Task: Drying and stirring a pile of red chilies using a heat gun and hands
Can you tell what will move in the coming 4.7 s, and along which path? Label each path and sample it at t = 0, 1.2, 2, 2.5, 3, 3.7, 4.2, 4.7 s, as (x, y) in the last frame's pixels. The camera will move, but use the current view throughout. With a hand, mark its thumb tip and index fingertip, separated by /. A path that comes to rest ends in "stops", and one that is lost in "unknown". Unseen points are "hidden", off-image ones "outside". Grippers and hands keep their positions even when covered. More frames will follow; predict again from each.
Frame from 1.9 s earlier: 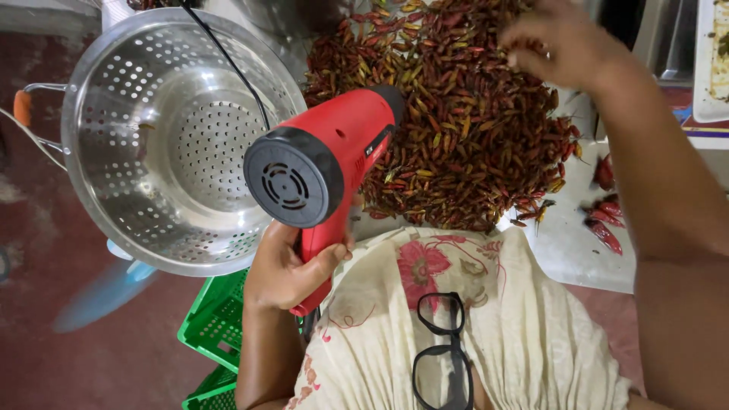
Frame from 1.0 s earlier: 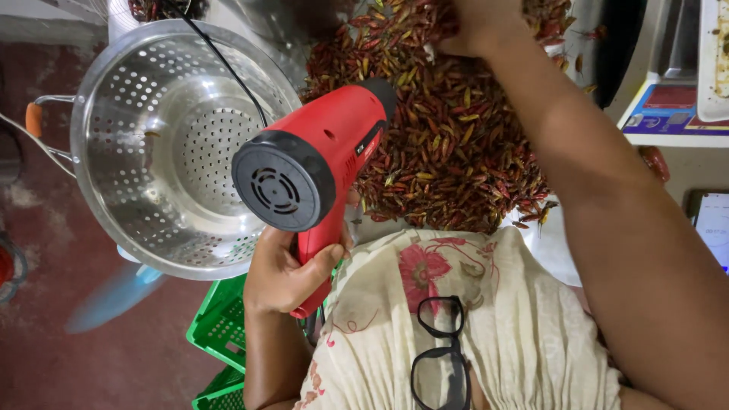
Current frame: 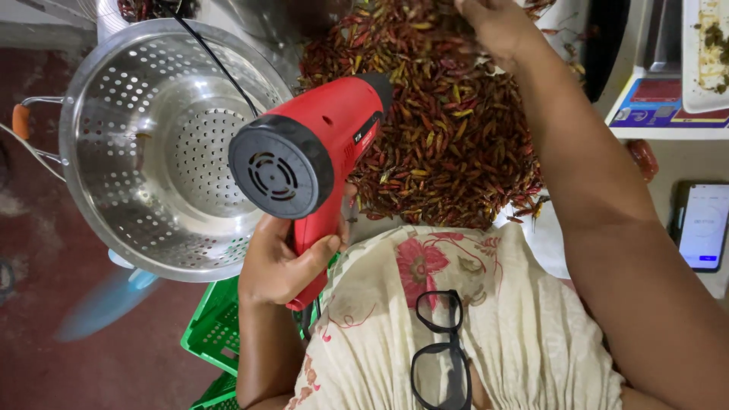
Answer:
red heat gun: (313, 159) (414, 118) (326, 126) (322, 130) (302, 136) (424, 58) (496, 54) (464, 154)
pile of small red chilies: (442, 120) (468, 131) (453, 113) (439, 118) (448, 110) (471, 114) (505, 110) (505, 110)
left hand: (336, 235)/(346, 208) (425, 184)/(426, 139) (350, 199)/(351, 159) (344, 199)/(343, 161) (328, 204)/(331, 163) (447, 125)/(434, 56) (509, 124)/(491, 50) (493, 222)/(470, 165)
right hand: outside (569, 79)/(565, 72) (481, 38)/(478, 14) (411, 24)/outside outside (542, 149)/(536, 159) (599, 158)/(594, 159) (597, 161)/(586, 160)

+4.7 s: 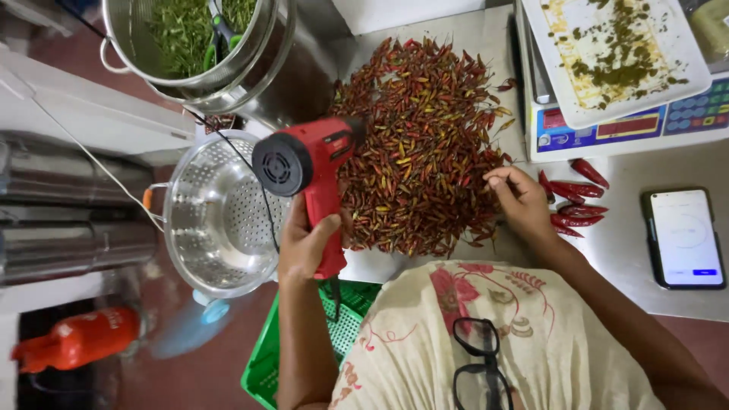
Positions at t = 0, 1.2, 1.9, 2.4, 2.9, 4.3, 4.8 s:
red heat gun: (313, 173) (298, 192) (271, 177) (270, 184) (264, 180) (282, 201) (276, 202)
pile of small red chilies: (419, 148) (406, 157) (398, 165) (394, 165) (414, 168) (400, 164) (398, 162)
left hand: (344, 215)/(328, 181) (318, 232)/(313, 209) (290, 214)/(293, 208) (289, 217)/(290, 191) (284, 209)/(290, 191) (296, 242)/(301, 234) (293, 242)/(297, 236)
right hand: (492, 177)/(484, 178) (391, 102)/(391, 62) (339, 97)/(338, 81) (367, 122)/(362, 112) (382, 76)/(381, 63) (389, 119)/(381, 99) (388, 128)/(381, 108)

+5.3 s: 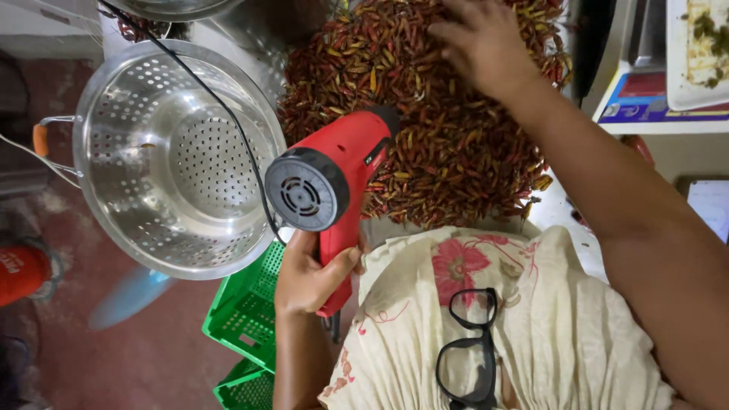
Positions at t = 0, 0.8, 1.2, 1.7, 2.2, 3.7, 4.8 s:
red heat gun: (333, 188) (485, 164) (407, 183) (400, 229) (454, 158) (381, 171) (323, 183)
pile of small red chilies: (431, 108) (487, 135) (452, 118) (436, 117) (484, 133) (455, 123) (431, 125)
left hand: (355, 249)/(348, 238) (492, 237)/(491, 175) (427, 241)/(417, 204) (427, 288)/(414, 250) (471, 225)/(460, 168) (406, 241)/(394, 208) (357, 238)/(342, 209)
right hand: (446, 53)/(432, 25) (549, 175)/(552, 160) (494, 165)/(491, 135) (470, 156)/(462, 124) (544, 187)/(541, 174) (487, 56)/outside (395, 84)/(385, 15)

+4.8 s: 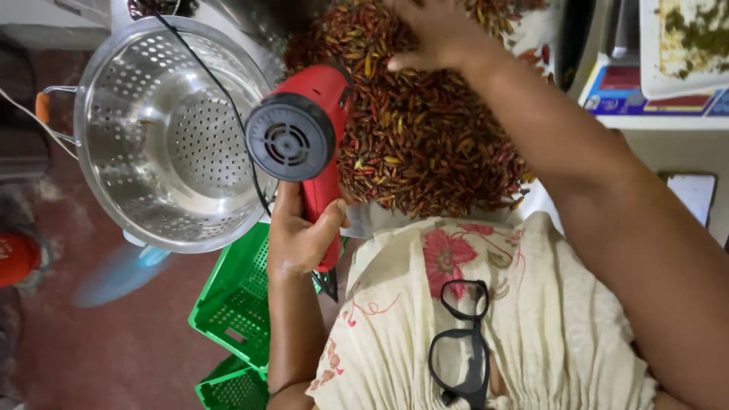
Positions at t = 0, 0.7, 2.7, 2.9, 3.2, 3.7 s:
red heat gun: (308, 146) (299, 160) (272, 195) (284, 188) (362, 155) (535, 107)
pile of small red chilies: (421, 114) (424, 111) hidden hidden (436, 126) (384, 141)
left hand: (338, 202)/(325, 173) (328, 211)/(319, 183) (301, 253)/(297, 236) (313, 251)/(305, 218) (391, 209)/(360, 149) (536, 211)/(515, 131)
right hand: (387, 71)/(380, 5) (408, 71)/(352, 13) unknown

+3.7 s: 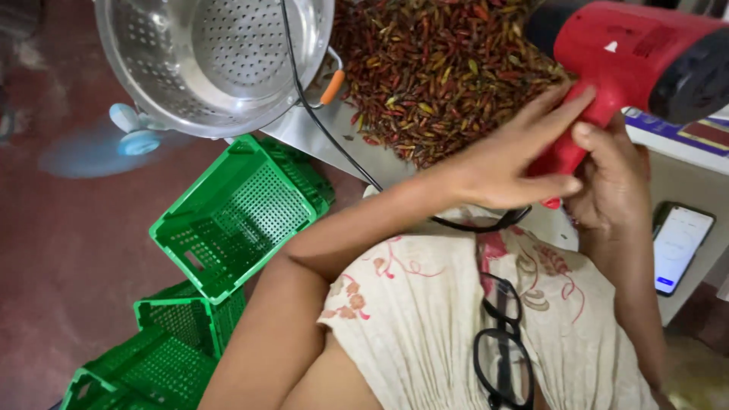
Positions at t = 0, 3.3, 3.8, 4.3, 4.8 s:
red heat gun: (609, 74) hidden hidden (647, 73) (642, 59)
pile of small red chilies: (444, 71) (488, 64) (484, 70) (472, 73) (472, 73)
left hand: (571, 181)/(581, 93) (434, 99)/(426, 54) (419, 55)/(375, 11) (389, 131)/(361, 84) (396, 84)/(358, 41)

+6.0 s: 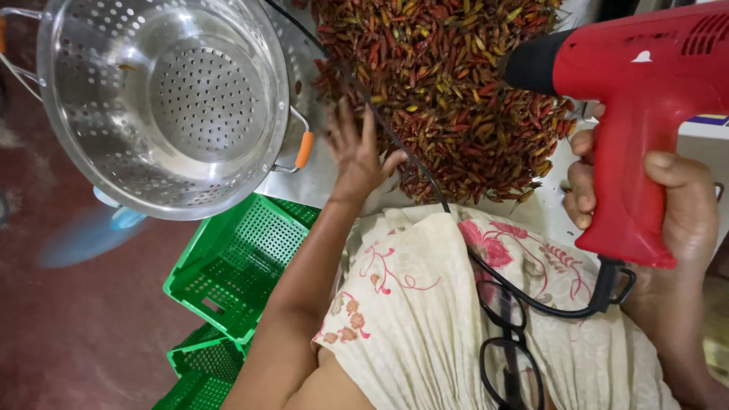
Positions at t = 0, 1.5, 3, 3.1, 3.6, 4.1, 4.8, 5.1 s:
red heat gun: (632, 102) (436, 141) (290, 77) (296, 78) (310, 80) (326, 76) (360, 102) (284, 149)
pile of small red chilies: (450, 89) (499, 134) (499, 134) (499, 134) (499, 134) (499, 134) (502, 131) (473, 116)
left hand: (413, 152)/(369, 99) (414, 281)/(381, 193) (321, 185)/(283, 127) (324, 186)/(287, 127) (337, 186)/(298, 125) (348, 185)/(312, 120) (362, 212)/(335, 142) (315, 262)/(281, 188)
right hand: (654, 166)/(596, 135) (395, 208)/(389, 161) (474, 206)/(464, 188) (475, 208)/(465, 190) (474, 208)/(464, 189) (470, 206)/(461, 188) (461, 193)/(454, 174) (410, 128)/(399, 102)

